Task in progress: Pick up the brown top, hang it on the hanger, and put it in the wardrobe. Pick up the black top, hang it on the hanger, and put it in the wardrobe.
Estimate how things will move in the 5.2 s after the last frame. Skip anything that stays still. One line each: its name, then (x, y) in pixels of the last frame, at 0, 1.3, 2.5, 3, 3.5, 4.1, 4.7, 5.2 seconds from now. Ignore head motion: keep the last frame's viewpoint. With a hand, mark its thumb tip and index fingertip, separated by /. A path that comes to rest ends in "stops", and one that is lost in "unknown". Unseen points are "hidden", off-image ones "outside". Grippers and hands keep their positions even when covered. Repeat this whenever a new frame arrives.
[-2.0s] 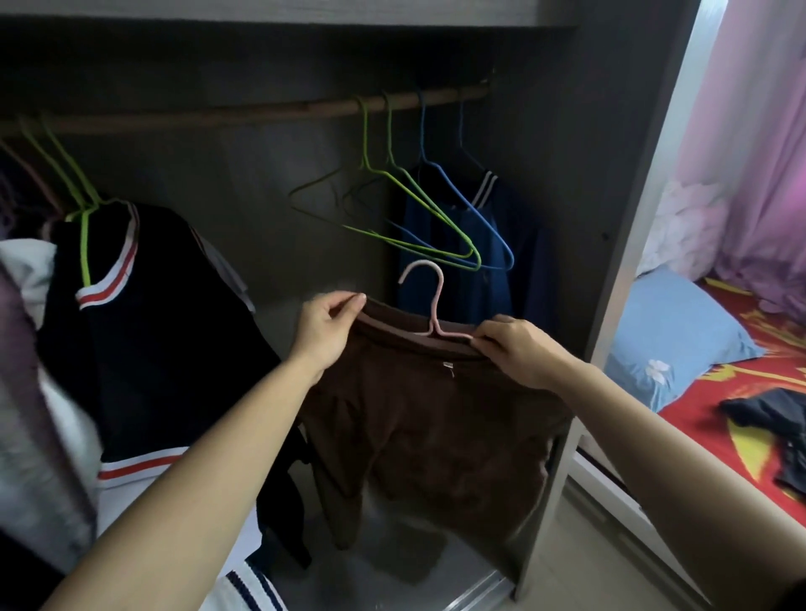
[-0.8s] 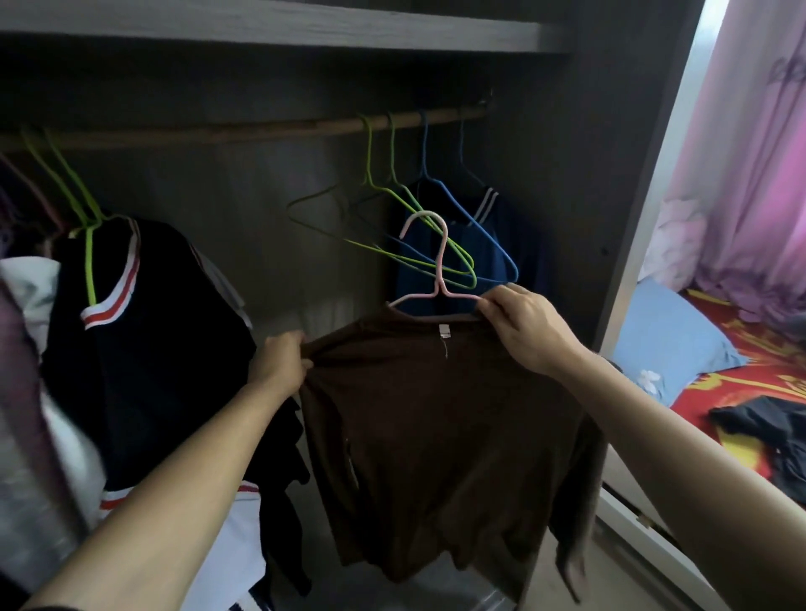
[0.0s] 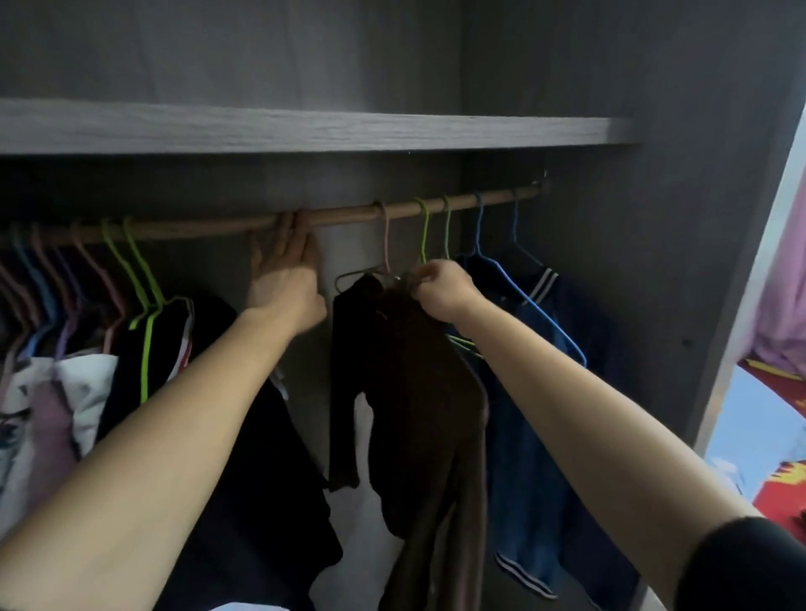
brown top: (416, 416) (416, 394) stops
left hand: (319, 297)/(307, 228) outside outside outside outside outside outside outside
right hand: (416, 287)/(413, 277) outside outside outside outside outside outside outside

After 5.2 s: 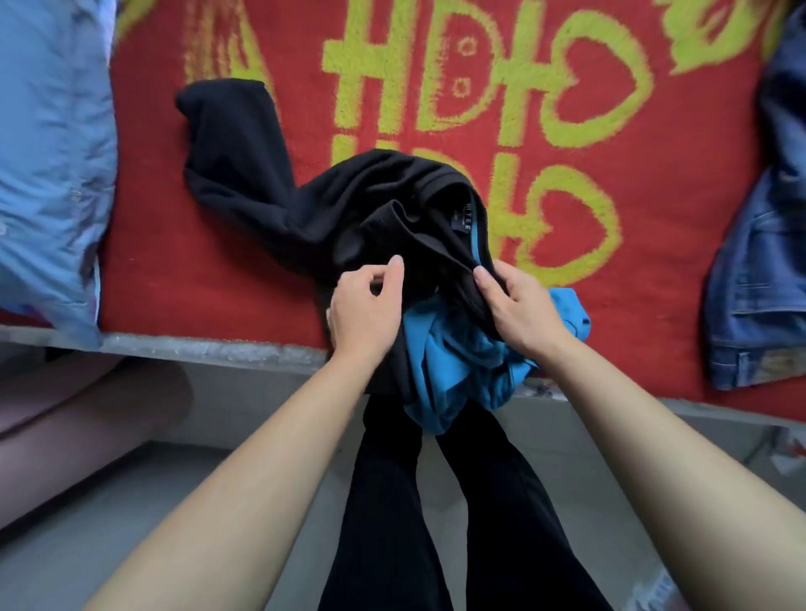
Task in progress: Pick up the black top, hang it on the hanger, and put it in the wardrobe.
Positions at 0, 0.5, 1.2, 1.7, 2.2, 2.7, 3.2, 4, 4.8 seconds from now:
black top with blue sleeve: (403, 258) (425, 321) outside hidden hidden hidden hidden hidden outside
left hand: (398, 260)/(392, 283) (389, 346)/(391, 353) unknown
right hand: (476, 268)/(473, 289) (529, 368)/(538, 360) unknown

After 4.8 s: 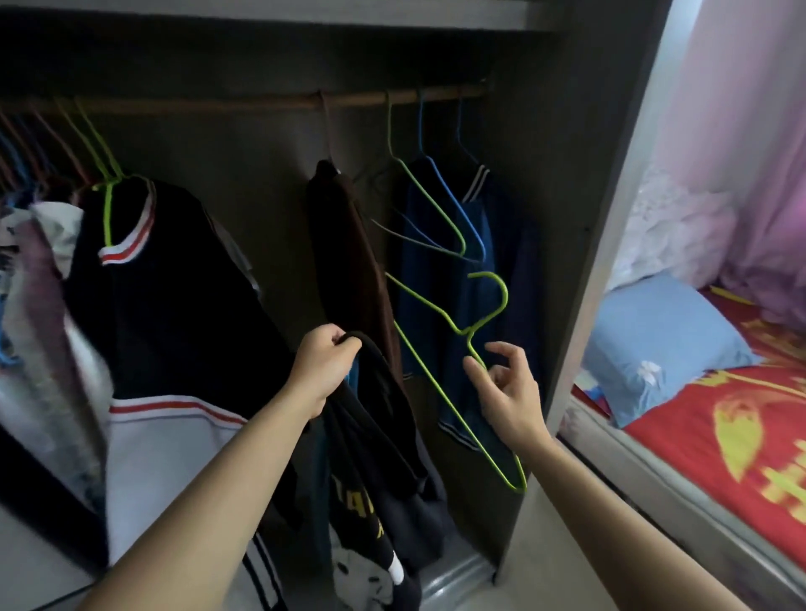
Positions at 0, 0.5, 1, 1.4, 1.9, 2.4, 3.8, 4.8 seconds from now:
black top with blue sleeve: (378, 479) (382, 532) (447, 539) (571, 580) (593, 596) (500, 507) (527, 500) (570, 521)
lime green hanger: (460, 365) (514, 470) (648, 496) (679, 497) (672, 431) (616, 348) (530, 381) (594, 364)
left hand: (354, 341)/(349, 350) (384, 391)/(381, 383) (463, 408)/(460, 395) (646, 428)/(643, 415) (616, 371)/(602, 405) (568, 323)/(558, 367) (487, 356)/(450, 382) (505, 359)/(509, 359)
right hand: (469, 360)/(483, 355) (572, 477)/(560, 470) (741, 513)/(717, 512) (738, 484)/(717, 517) (716, 530)/(734, 493) (586, 564)/(570, 508) (744, 406)/(742, 410) (634, 370)/(615, 378)

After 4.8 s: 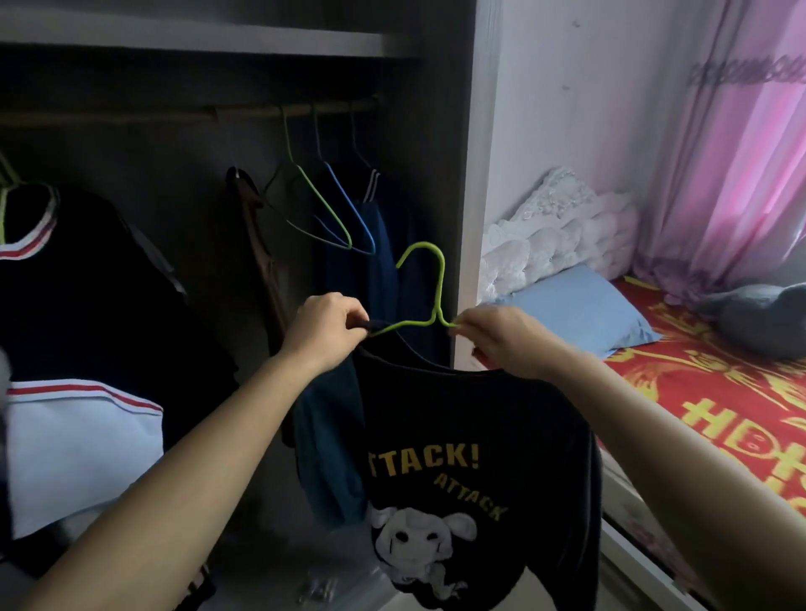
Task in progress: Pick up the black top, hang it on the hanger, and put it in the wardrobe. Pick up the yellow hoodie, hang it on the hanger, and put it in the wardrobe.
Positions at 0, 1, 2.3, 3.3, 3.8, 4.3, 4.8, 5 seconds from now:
brown top: (258, 277) (261, 294) (297, 302) (297, 302) hidden hidden hidden hidden
black top with blue sleeve: (447, 466) (366, 366) (343, 266) hidden hidden hidden hidden hidden
lime green hanger: (435, 325) (298, 205) (273, 167) (273, 167) hidden hidden hidden hidden
left hand: (366, 326)/(367, 325) (260, 239)/(262, 229) (234, 159)/(177, 105) (431, 306)/(438, 273) unknown
right hand: (458, 326)/(450, 335) (306, 222)/(301, 222) (316, 181)/(324, 169) (497, 396)/(533, 379) unknown

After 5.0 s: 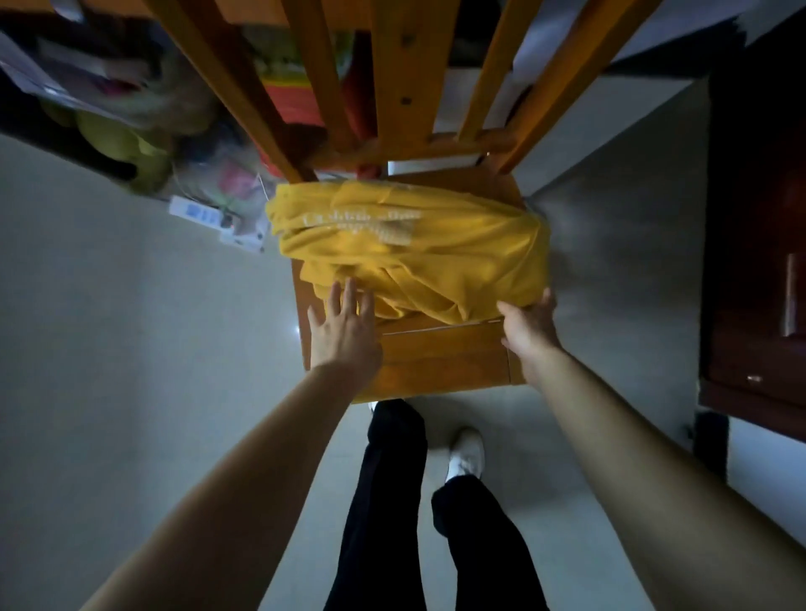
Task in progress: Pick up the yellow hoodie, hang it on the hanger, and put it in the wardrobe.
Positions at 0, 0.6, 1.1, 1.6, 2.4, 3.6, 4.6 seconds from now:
yellow hoodie: (409, 249) (423, 253) (457, 265) (506, 270) hidden hidden hidden
left hand: (375, 334)/(365, 285) (382, 334)/(364, 284) (443, 273)/(446, 277) unknown
right hand: (496, 297)/(542, 288) (523, 285)/(526, 272) (596, 296)/(570, 269) (602, 299)/(618, 283) unknown

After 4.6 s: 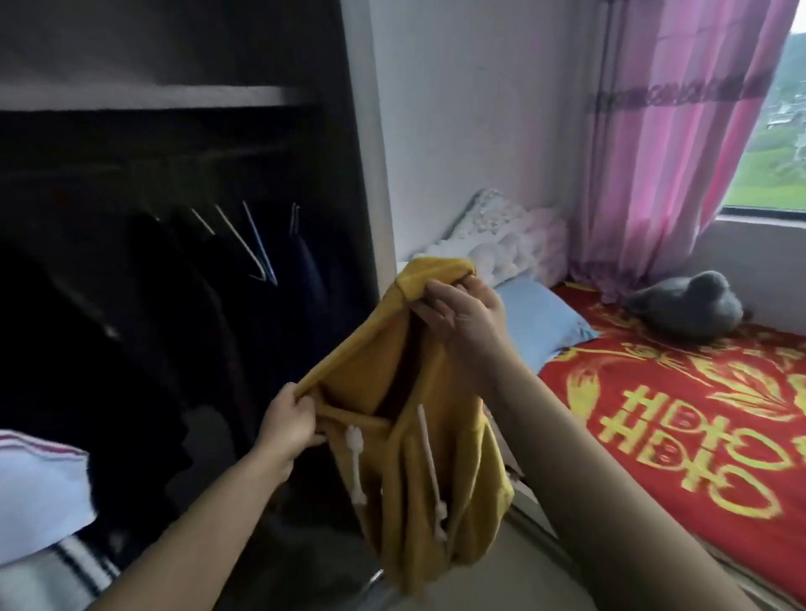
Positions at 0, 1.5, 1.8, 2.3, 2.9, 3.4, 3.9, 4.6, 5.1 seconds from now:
yellow hoodie: (409, 422) (160, 389) (192, 389) (219, 437) (303, 476) (337, 472) (330, 470) (316, 421) (314, 404)
blue hanger: (258, 242) (234, 198) (256, 246) (285, 394) (359, 399) (412, 403) (385, 434) (349, 411) (344, 373)
left hand: (308, 396)/(322, 398) (126, 319)/(139, 333) (155, 322)/(165, 335) (251, 353)/(243, 371) (289, 411)/(288, 419) (329, 394)/(330, 402) (304, 372)/(307, 377) (327, 361)/(329, 342) (312, 337)/(319, 334)
right hand: (420, 284)/(427, 280) (248, 218)/(249, 226) (267, 283)/(275, 280) (262, 397)/(305, 391) (367, 396)/(363, 396) (433, 376)/(433, 395) (402, 412)/(390, 431) (364, 355)/(349, 376) (362, 334)/(349, 357)

